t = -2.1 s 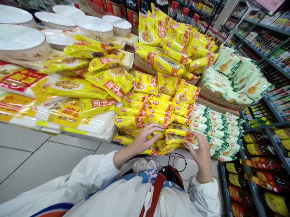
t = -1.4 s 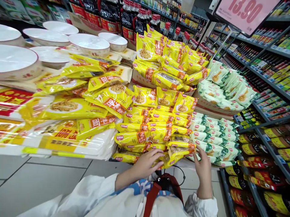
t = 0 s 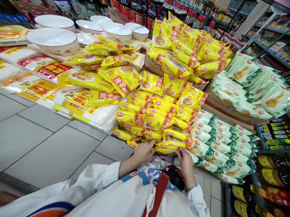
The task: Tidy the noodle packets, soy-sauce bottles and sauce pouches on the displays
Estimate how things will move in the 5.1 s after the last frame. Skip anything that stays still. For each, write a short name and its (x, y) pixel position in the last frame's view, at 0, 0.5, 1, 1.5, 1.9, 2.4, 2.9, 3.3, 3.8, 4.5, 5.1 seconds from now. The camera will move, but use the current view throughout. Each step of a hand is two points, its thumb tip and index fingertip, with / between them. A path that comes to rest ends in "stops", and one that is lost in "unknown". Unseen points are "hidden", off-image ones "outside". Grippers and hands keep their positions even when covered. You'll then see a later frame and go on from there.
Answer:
yellow noodle packet: (167, 149) (167, 151) (163, 149) (158, 147) (157, 147) (160, 149) (164, 151) (170, 148) (165, 144) stops
yellow noodle packet: hidden hidden (147, 147) (140, 146) (139, 142) (150, 148) (146, 141) (146, 138) (149, 143) (148, 147) (146, 144)
yellow noodle packet: (177, 137) (177, 137) (177, 137) (177, 137) (177, 137) (177, 137) (175, 143) (176, 137) (176, 135) (171, 137) (177, 129)
left hand: (153, 149)/(154, 142) (149, 157)/(154, 144) (140, 145)/(144, 145) (129, 142)/(135, 137) (123, 136)/(126, 139) (155, 144)/(160, 142) (138, 137)/(146, 135) (136, 133)/(144, 131) (139, 137)/(148, 139) (142, 151)/(150, 146) (143, 146)/(149, 142)
right hand: (176, 150)/(176, 154) (177, 155)/(178, 159) (172, 151)/(171, 150) (165, 154)/(170, 147) (163, 149)/(165, 147) (157, 143)/(157, 141) (177, 147)/(174, 141) (181, 154)/(176, 148) (173, 147)/(168, 145) (176, 141)/(171, 136) (182, 126)/(180, 125)

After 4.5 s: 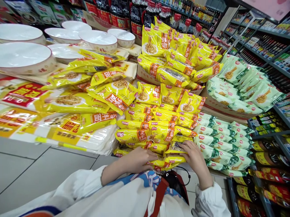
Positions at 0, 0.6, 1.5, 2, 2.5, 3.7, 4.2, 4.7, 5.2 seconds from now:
yellow noodle packet: (157, 163) (156, 161) (156, 161) (157, 161) (157, 161) (154, 152) (150, 155) (155, 157) (154, 151)
yellow noodle packet: (178, 147) (183, 137) (185, 138) (185, 137) stops
yellow noodle packet: (162, 133) (162, 133) (162, 133) (162, 133) (163, 134) (141, 141) (122, 147) stops
left hand: (152, 168)/(159, 162) (153, 164)/(158, 158) (167, 158)/(172, 157) unknown
right hand: (183, 150)/(178, 145) (187, 135)/(184, 133) (192, 145)/(195, 136) (196, 140)/(194, 137) (190, 141)/(190, 136) (165, 157)/(160, 151) (162, 156)/(154, 151) (147, 173)/(145, 163) (156, 162)/(150, 162)

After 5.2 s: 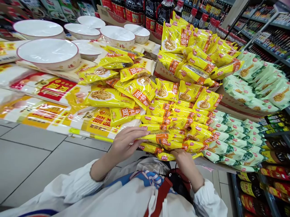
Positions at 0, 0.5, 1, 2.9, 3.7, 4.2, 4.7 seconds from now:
yellow noodle packet: (173, 145) (177, 142) (182, 152) stops
yellow noodle packet: (200, 133) (200, 133) (200, 132) (205, 133) stops
yellow noodle packet: (155, 138) (160, 136) (185, 141) (199, 143) stops
left hand: (143, 137)/(148, 135) (146, 137)/(151, 134) (171, 137)/(175, 137) (163, 76)/(167, 71) (164, 88)/(167, 82) (170, 84)/(169, 80) (179, 124)/(185, 121)
right hand: (176, 155)/(170, 155) (177, 157)/(171, 144) (207, 135)/(206, 132) (231, 140)/(231, 138) (221, 139)/(221, 135) (214, 140)/(214, 136) (194, 139)/(193, 134)

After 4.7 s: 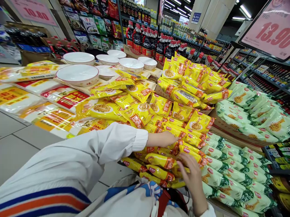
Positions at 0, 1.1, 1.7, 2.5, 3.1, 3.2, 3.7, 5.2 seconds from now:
yellow noodle packet: (171, 147) (168, 155) (170, 154) (148, 136) (176, 138) (174, 145) (174, 150) (171, 142)
left hand: (169, 143)/(175, 141) (170, 152)/(170, 151) (161, 155)/(162, 154) (139, 135)/(146, 129) (169, 140)/(176, 136) (168, 142)/(177, 140) (171, 150)/(174, 149) (172, 133)/(177, 130)
right hand: (178, 162)/(179, 156) (178, 159)/(175, 154) (174, 155)/(171, 154) (160, 177)/(167, 158) (174, 166)/(175, 158) (177, 163)/(177, 158) (182, 159)/(182, 157) (188, 157)/(192, 150)

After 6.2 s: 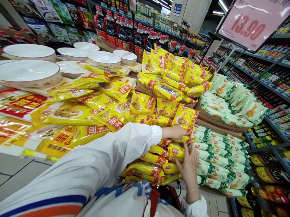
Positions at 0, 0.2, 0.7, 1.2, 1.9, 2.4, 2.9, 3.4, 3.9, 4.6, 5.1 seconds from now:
yellow noodle packet: (185, 117) (185, 117) (185, 117) (185, 117) (185, 117) (185, 117) (186, 116) (186, 121) (193, 118) (185, 125) (182, 126)
left hand: (181, 140)/(183, 136) (178, 139)/(184, 136) (178, 147)/(181, 142) (178, 146)/(180, 146) (181, 139)/(182, 136) (182, 143)/(178, 143) (186, 123)/(190, 112) (185, 132)/(181, 114) (193, 119)/(191, 111) (184, 127)/(187, 127) (180, 125)/(183, 126)
right hand: (177, 153)/(184, 143) (177, 149)/(189, 136) (183, 159)/(184, 154) (186, 161)/(182, 156) (175, 153)/(180, 141) (174, 151)/(184, 138) (173, 151)/(181, 140) (180, 144)/(183, 137) (185, 136)/(180, 134) (192, 127)/(194, 125) (187, 127)/(189, 128)

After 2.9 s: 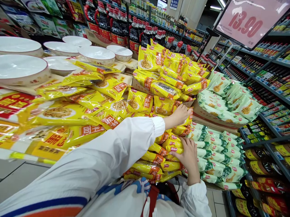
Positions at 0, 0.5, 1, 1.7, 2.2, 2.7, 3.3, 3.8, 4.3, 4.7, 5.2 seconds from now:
yellow noodle packet: (184, 115) (184, 119) (191, 116) (183, 124) (180, 124) (180, 125) (167, 122) (167, 122) hidden hidden hidden
yellow noodle packet: (164, 106) (164, 106) (164, 106) (164, 106) (164, 106) (164, 106) (168, 107) (166, 115) (162, 116) (161, 119) (167, 119)
left hand: (184, 121)/(188, 110) (183, 130)/(179, 112) (191, 117)/(189, 109) (182, 125)/(185, 126) (179, 123)/(181, 124) (180, 128)/(182, 127) (162, 109)/(162, 99) (158, 114)/(158, 110) (153, 113)/(158, 108) (154, 116)/(161, 110) (159, 124)/(163, 120)
right hand: (172, 149)/(179, 138) (178, 142)/(181, 135) (183, 134)/(178, 132) (190, 125)/(192, 123) (185, 125)/(187, 126) (188, 131)/(188, 128) (162, 130)/(163, 126) (170, 126)/(171, 127) (166, 122)/(169, 121) (164, 124)/(168, 126) (176, 128)/(176, 125)

